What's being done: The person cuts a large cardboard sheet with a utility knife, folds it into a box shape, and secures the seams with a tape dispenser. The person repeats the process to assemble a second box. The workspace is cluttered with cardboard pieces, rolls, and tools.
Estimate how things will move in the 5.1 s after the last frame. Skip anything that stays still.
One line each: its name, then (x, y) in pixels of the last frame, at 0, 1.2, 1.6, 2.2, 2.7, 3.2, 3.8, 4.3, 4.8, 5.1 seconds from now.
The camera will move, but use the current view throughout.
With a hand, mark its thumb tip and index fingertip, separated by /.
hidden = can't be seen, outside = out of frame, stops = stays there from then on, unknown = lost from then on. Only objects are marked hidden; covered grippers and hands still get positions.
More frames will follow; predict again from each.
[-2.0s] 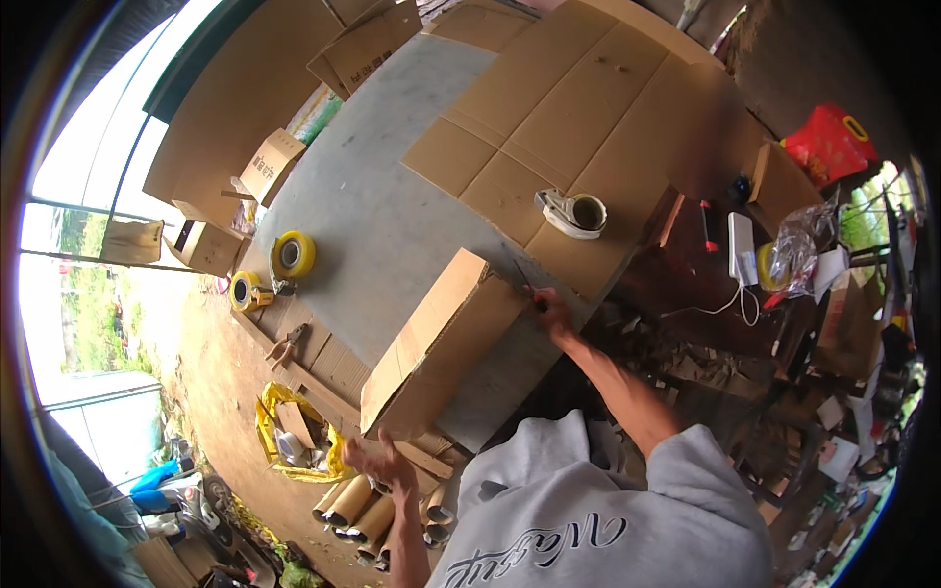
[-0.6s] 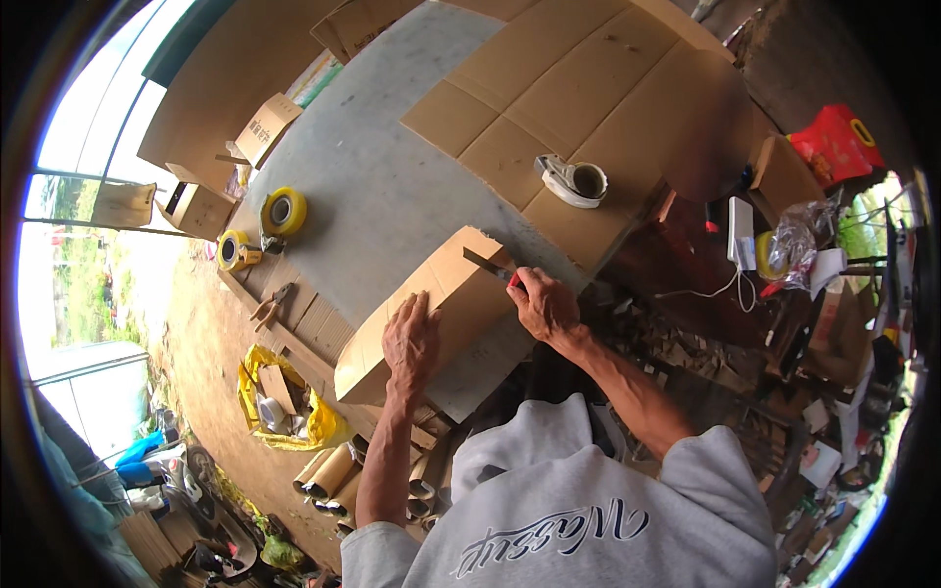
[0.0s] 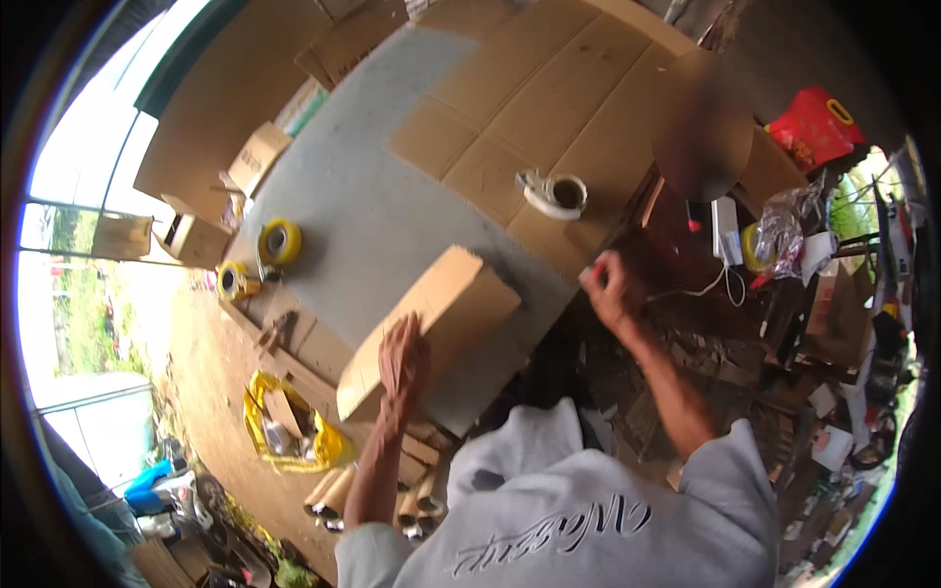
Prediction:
triangular cardboard box: (429, 332) (405, 310) (395, 309) (392, 306) (403, 299) (415, 304) (393, 341) (392, 394) (393, 384) (390, 400)
red and black utility knife: (591, 275) (494, 256) (449, 248) (442, 241) (600, 167) (690, 212) stops
left hand: (423, 339)/(409, 316) (340, 377)/(328, 372) (398, 298)/(388, 274) (404, 287)/(394, 265) (406, 288)/(395, 270) (455, 265)/(448, 235) (394, 378)/(365, 392) (331, 413)/(323, 416) (324, 358)/(309, 355) (323, 371)/(316, 374)
right hand: (591, 268)/(601, 262) (487, 270)/(495, 263) (459, 261)/(472, 258) (453, 250)/(467, 247) (590, 182)/(591, 193) (679, 231)/(696, 218) (648, 201)/(653, 183) (379, 310)/(365, 311) (356, 316)/(367, 325) (330, 336)/(331, 334)

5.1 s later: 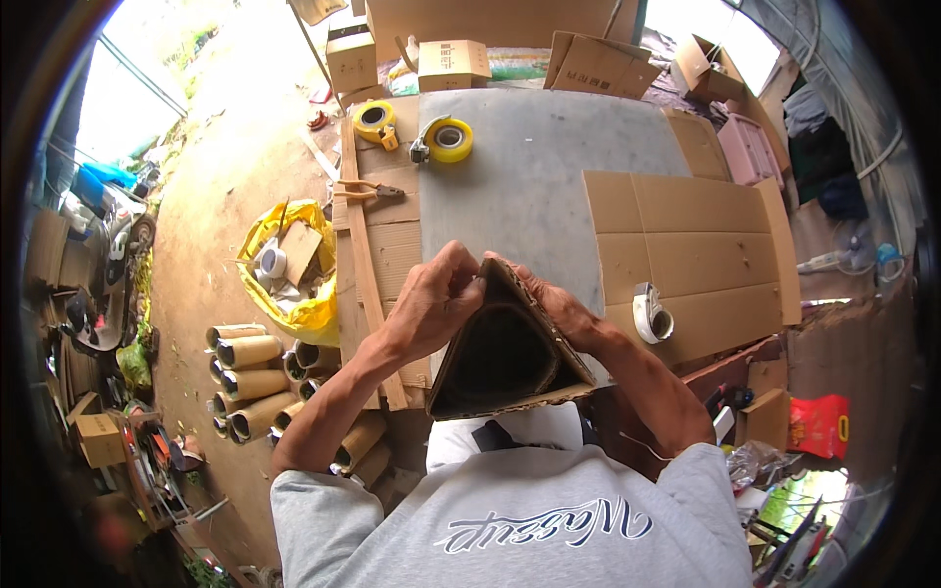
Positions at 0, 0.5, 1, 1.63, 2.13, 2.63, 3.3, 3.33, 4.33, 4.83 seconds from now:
triangular cardboard box: (504, 350) (507, 365) (512, 371) (508, 359) (491, 353) (489, 346) (495, 360) (500, 361) (532, 363) (532, 363)
white tape dispenser: (651, 315) (651, 315) (651, 315) (651, 315) (651, 315) (651, 315) (651, 315) (651, 313) (633, 306) (619, 318)
left hand: (477, 283)/(467, 278) (484, 288)/(474, 284) (493, 291)/(486, 287) (501, 262)/(515, 271) (534, 264)/(522, 272) (522, 257)/(500, 277) (514, 273)/(489, 300) (525, 274)/(500, 299) (593, 314)/(628, 284) (594, 292)/(599, 290)
right hand: (519, 268)/(488, 260) (516, 291)/(507, 279) (515, 297)/(501, 288) (510, 297)/(518, 307) (558, 385)/(547, 318) (540, 404)/(543, 312) (622, 326)/(639, 311) (629, 325)/(647, 314) (639, 330)/(641, 303) (613, 357)/(630, 314)

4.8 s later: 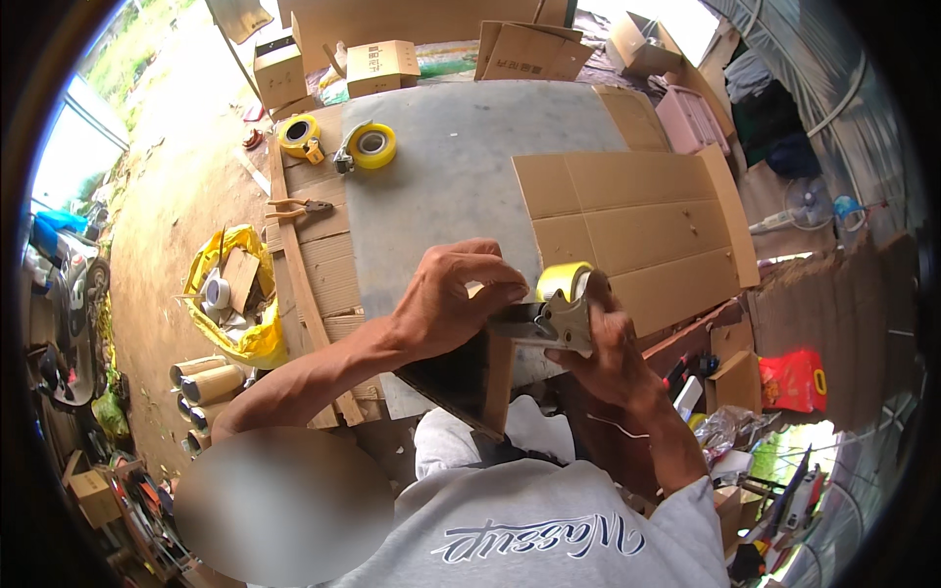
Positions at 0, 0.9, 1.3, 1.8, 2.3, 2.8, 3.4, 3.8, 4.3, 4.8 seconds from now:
triangular cardboard box: (463, 367) (448, 342) (455, 343) (463, 362) (465, 349) (474, 364) (476, 358) (469, 357) (462, 355) (445, 341)
white tape dispenser: (551, 309) (582, 353) (584, 370) (578, 372) (557, 345) (567, 380) (571, 411) (569, 421) (537, 405) (527, 395)
left hand: (513, 289)/(518, 285) (429, 244)/(423, 263) (451, 307)/(438, 322) (432, 320)/(421, 311) (507, 400)/(453, 295) (496, 357)/(467, 292) (489, 356)/(467, 289) (492, 356)/(467, 289) (496, 361)/(468, 287) (483, 346)/(464, 284)
right hand: (548, 351)/(561, 304) (595, 335)/(579, 366) (597, 357)/(581, 379) (592, 360)/(576, 380) (571, 335)/(554, 362) (583, 366)/(564, 389) (587, 397)/(562, 417) (586, 410)/(560, 425) (546, 387)/(523, 406) (529, 375)/(512, 390)

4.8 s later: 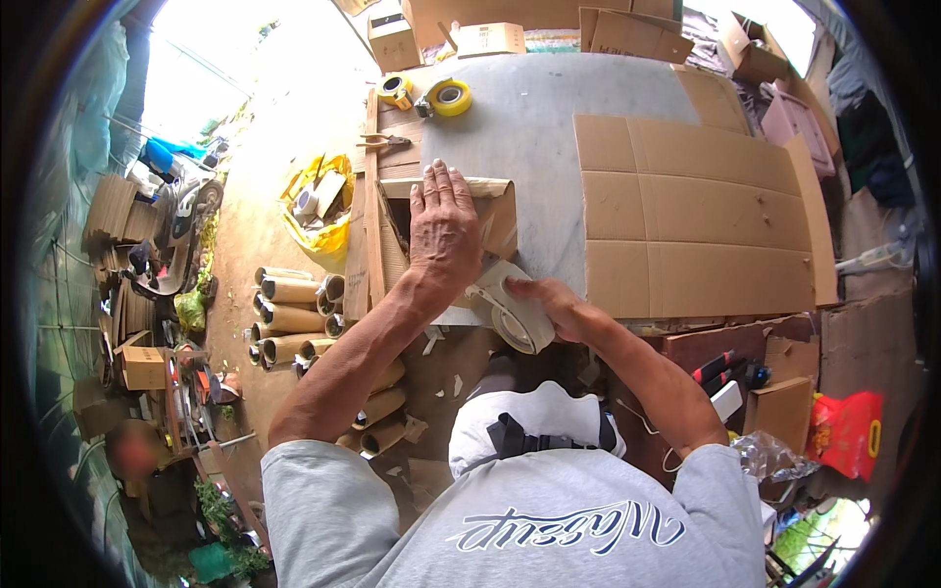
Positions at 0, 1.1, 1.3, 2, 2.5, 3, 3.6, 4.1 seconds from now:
triangular cardboard box: (453, 238) (434, 228) (439, 228) (466, 254) (466, 254) (464, 252) (444, 237) (440, 234)
white tape dispenser: (510, 304) (613, 272) (581, 272) (470, 177) (488, 167) (509, 195) (504, 204) (506, 202)
left hand: (473, 239)/(450, 170) (455, 264)/(488, 247) (457, 254)/(481, 196) (432, 133)/(436, 140) (407, 145)/(413, 159) (448, 201)/(444, 219) (426, 234)/(442, 186) (500, 259)/(422, 178)
right hand: (511, 279)/(502, 300) (617, 276)/(610, 281) (583, 294)/(600, 272) (467, 177)/(493, 191) (477, 145)/(506, 186) (498, 175)/(521, 215) (495, 183)/(518, 225) (499, 176)/(513, 220)

